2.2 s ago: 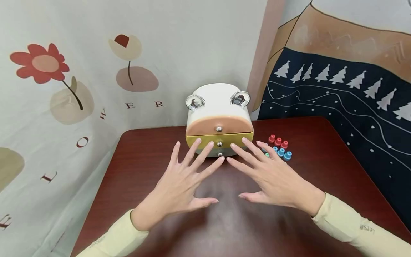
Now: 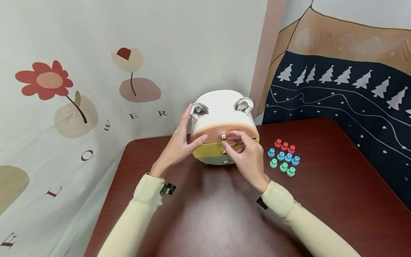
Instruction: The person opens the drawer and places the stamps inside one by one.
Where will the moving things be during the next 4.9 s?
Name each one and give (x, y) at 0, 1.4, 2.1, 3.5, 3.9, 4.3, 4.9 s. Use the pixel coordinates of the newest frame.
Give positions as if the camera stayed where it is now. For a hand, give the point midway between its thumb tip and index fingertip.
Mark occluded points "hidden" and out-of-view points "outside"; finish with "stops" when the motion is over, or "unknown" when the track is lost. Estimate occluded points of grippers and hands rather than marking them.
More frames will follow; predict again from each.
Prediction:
peach drawer with silver knob: (223, 134) (225, 140) (225, 148) stops
left hand: (193, 119) (200, 125) (201, 130) (201, 133) stops
right hand: (219, 138) (220, 149) (221, 163) (252, 172) (259, 168) (265, 161) (268, 162)

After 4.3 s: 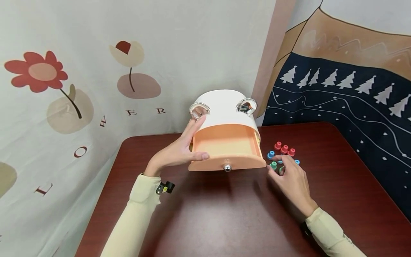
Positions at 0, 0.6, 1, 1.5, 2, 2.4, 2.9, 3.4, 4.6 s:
green stamp: (274, 166) (274, 166) (272, 167) (273, 169) (277, 156) (270, 145) (242, 136) (221, 140) (210, 143)
right hand: (266, 164) (268, 165) (270, 167) (270, 168) (276, 156) (270, 143) (241, 135) (218, 141) (214, 138)

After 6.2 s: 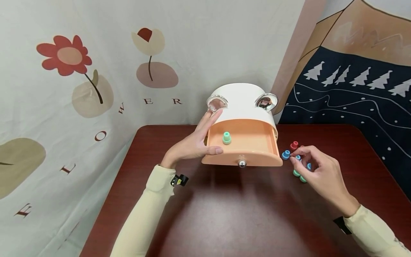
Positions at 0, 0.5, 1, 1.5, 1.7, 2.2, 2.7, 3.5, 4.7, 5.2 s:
green stamp: (296, 173) (296, 173) (296, 173) (298, 172) (297, 172) (297, 172) (303, 163) (293, 147) (246, 136) (240, 138)
right hand: (288, 158) (291, 165) (296, 170) (296, 171) (295, 171) (294, 171) (299, 163) (290, 145) (243, 136) (237, 137)

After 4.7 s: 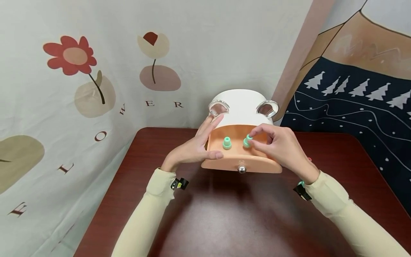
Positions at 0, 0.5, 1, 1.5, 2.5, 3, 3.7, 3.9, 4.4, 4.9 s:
right hand: (244, 141) (237, 142) (240, 141) (256, 138) (288, 156) (291, 169) (298, 180) (300, 183) (300, 184) (298, 186)

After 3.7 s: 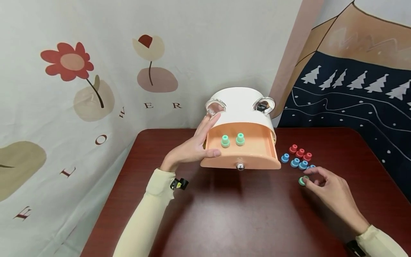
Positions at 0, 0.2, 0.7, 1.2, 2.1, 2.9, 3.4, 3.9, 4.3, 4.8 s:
green stamp: (302, 181) (303, 181) (302, 180) (300, 184) (294, 166) (281, 143) (265, 137) (255, 140) (251, 140) (248, 137)
right hand: (298, 176) (301, 179) (300, 181) (298, 183) (292, 163) (281, 141) (266, 136) (253, 138) (251, 139) (265, 141)

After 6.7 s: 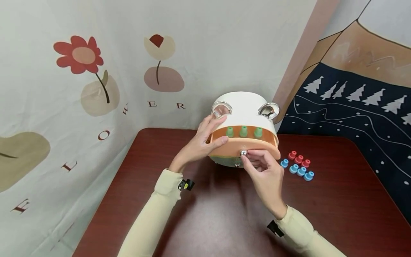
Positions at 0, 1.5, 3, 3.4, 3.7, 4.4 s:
peach drawer with silver knob: (245, 144) (243, 136) stops
yellow drawer with silver knob: hidden (242, 151) (244, 162) (244, 168) stops
right hand: (239, 156) (237, 156) (237, 176) (236, 186) (236, 191) (244, 194)

